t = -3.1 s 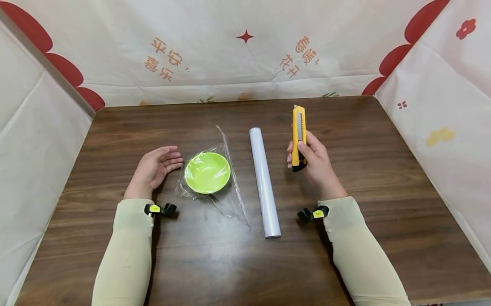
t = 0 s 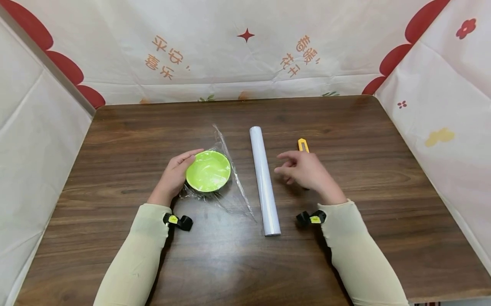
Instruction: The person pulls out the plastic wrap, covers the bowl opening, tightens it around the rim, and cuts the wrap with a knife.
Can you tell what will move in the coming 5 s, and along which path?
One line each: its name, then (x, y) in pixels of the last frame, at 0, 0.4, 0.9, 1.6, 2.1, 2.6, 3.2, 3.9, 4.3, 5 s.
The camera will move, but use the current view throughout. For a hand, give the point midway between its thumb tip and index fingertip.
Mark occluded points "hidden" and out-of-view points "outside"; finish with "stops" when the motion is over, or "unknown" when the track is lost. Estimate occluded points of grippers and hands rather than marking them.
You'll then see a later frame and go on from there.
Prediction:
white roll of plastic wrap: (264, 180) (263, 179) (278, 173) (284, 174) (273, 188) stops
green bowl: (208, 172) (208, 172) (208, 172) (208, 172) (208, 172) (208, 172) (207, 173) (210, 165) (213, 161) (222, 149)
clear sheet of plastic wrap: (216, 174) (216, 174) (216, 174) (216, 174) (216, 174) (216, 174) (213, 175) (214, 169) (218, 166) (225, 155)
left hand: (207, 153) (207, 153) (207, 153) (207, 153) (199, 148) (203, 142) (204, 153) (205, 134) (207, 133) (210, 126)
right hand: (285, 163) (270, 168) (287, 162) (298, 162) (290, 153) (213, 137) (204, 142) (221, 136) (230, 125) (241, 125)

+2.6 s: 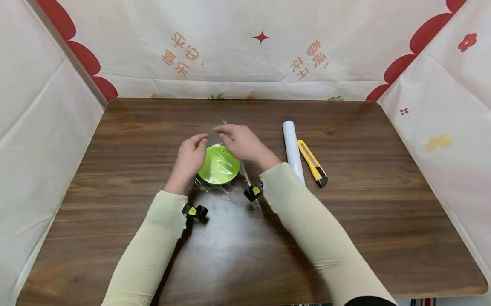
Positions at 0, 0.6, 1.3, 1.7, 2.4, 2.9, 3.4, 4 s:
green bowl: (219, 165) (218, 167) (224, 158) (226, 155) (242, 141) (240, 140) (250, 131) (264, 132)
clear sheet of plastic wrap: (224, 168) (222, 170) (227, 163) (230, 160) (243, 148) (241, 146) (248, 130) (262, 132)
left hand: (215, 137) (216, 148) (221, 128) (222, 128) (229, 120) (230, 122) (238, 117) (234, 116)
right hand: (226, 132) (217, 137) (236, 131) (245, 121) (264, 118) (269, 109) (259, 119) (284, 132)

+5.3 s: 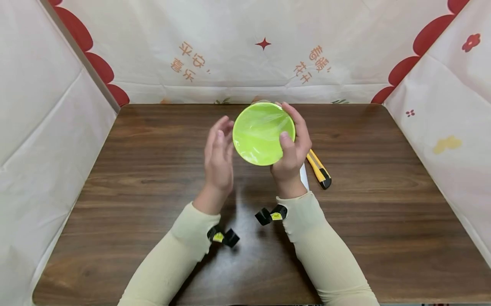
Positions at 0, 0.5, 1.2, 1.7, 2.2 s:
green bowl: (263, 133) (246, 146) (235, 150) (241, 157) hidden
clear sheet of plastic wrap: (263, 133) (246, 145) (235, 148) (241, 156) hidden
left hand: (234, 123) (236, 130) (228, 134) (236, 143) unknown
right hand: (288, 119) (265, 117) (260, 137) (264, 146) unknown

